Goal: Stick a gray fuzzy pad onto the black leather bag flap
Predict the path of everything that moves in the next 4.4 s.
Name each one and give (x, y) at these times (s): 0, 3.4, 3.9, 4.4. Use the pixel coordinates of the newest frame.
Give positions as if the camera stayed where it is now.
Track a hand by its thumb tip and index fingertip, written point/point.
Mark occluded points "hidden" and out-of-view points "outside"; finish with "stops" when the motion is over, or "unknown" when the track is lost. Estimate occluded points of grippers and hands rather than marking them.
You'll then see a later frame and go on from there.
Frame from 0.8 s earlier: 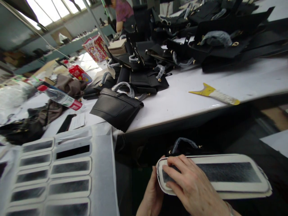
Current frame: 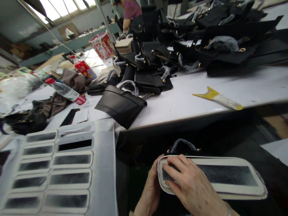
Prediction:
gray pad with white border: (212, 176) (199, 165) (203, 166) (225, 186)
black leather handbag: (184, 152) (198, 154) (201, 154) (201, 149)
left hand: (155, 164)/(164, 158) (255, 195)/(258, 182) (240, 187)/(257, 184) (254, 162)/(265, 169)

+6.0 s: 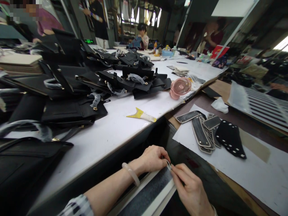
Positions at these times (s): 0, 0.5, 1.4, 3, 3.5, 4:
gray pad with white border: (145, 197) (146, 197) (146, 199) (145, 193) (147, 190) (144, 196)
black leather handbag: (126, 194) (126, 198) (136, 178) (129, 181) stops
left hand: (165, 162)/(171, 164) (165, 164)/(170, 165) (135, 182)/(138, 171) (151, 175)/(155, 164) (151, 181)/(155, 168) (156, 182)/(155, 167)
right hand: (173, 172)/(167, 171) (168, 168)/(173, 166) (165, 170)/(167, 167) (138, 163)/(143, 169) unknown

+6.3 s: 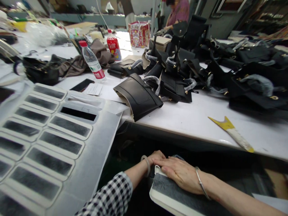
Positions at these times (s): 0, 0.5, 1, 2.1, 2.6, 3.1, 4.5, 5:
gray pad with white border: (184, 197) (198, 205) (198, 201) (189, 192) (189, 190) (178, 185) (195, 195) (192, 196)
black leather handbag: (180, 165) (187, 172) (186, 175) (189, 179) (189, 177) (179, 172) (190, 179) (189, 181)
right hand: (162, 167)/(151, 162) (180, 175)/(169, 165) (200, 185)/(187, 174) unknown

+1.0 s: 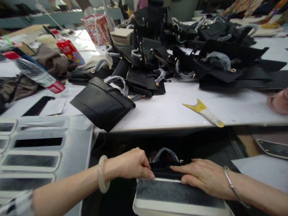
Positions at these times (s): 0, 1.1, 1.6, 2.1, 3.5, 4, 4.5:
gray pad with white border: (180, 195) (171, 189) (171, 187) (163, 183) (177, 190) (174, 193) (176, 192)
black leather handbag: (167, 171) (169, 176) (170, 173) (162, 170) (170, 175) (170, 178) (174, 176)
left hand: (153, 178)/(150, 181) (209, 205)/(206, 211) (208, 204)/(203, 210) (209, 203)/(207, 210) (164, 207)/(164, 211) (142, 202)/(139, 189) (149, 213)/(153, 197)

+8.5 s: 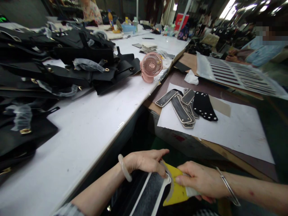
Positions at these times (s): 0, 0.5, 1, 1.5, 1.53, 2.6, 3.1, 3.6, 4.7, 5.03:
gray pad with white border: (149, 195) (149, 196) (147, 198) outside outside (147, 210) (152, 198) (149, 209) (150, 201) (151, 202)
black leather handbag: (133, 192) (133, 192) (130, 196) outside outside outside (131, 194) (137, 208) (132, 204) (134, 205)
yellow forked scraper tool: (181, 186) (179, 189) (172, 191) (161, 195) (162, 195) (155, 153) (149, 154) (144, 155) (156, 149) (158, 150)
left hand: (167, 179)/(168, 149) (164, 178)/(169, 149) (159, 175)/(170, 150) (159, 166)/(156, 152) (158, 166)/(156, 153) (153, 169)/(157, 162) (152, 166)/(160, 165) (152, 168)/(158, 175) (149, 168)/(151, 154) (149, 167)/(152, 163)
right hand: (178, 179)/(182, 187) (174, 181)/(177, 191) (161, 179)/(167, 192) (159, 182)/(160, 214) (159, 182)/(159, 214) (152, 153)/(148, 165) unknown

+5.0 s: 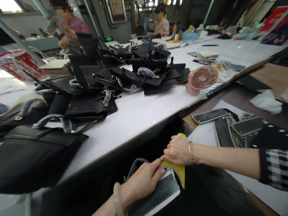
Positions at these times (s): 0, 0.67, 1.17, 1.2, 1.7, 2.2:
gray pad with white border: (158, 196) (153, 201) (141, 203) (141, 203) (143, 203) (146, 201)
black leather handbag: (144, 186) outside outside outside outside outside
yellow forked scraper tool: (178, 162) (182, 175) (187, 190) (189, 192) (181, 164) (176, 169)
left hand: (166, 169)/(168, 168) (167, 173)/(169, 174) (165, 171)/(170, 167) (166, 171)/(170, 167) (167, 173)/(171, 176) (166, 169)/(165, 180)
right hand: (161, 157)/(171, 155) (164, 161)/(174, 166) (174, 170)/(184, 182) (176, 169)/(186, 184) (173, 166)/(169, 161) (169, 169)/(166, 166)

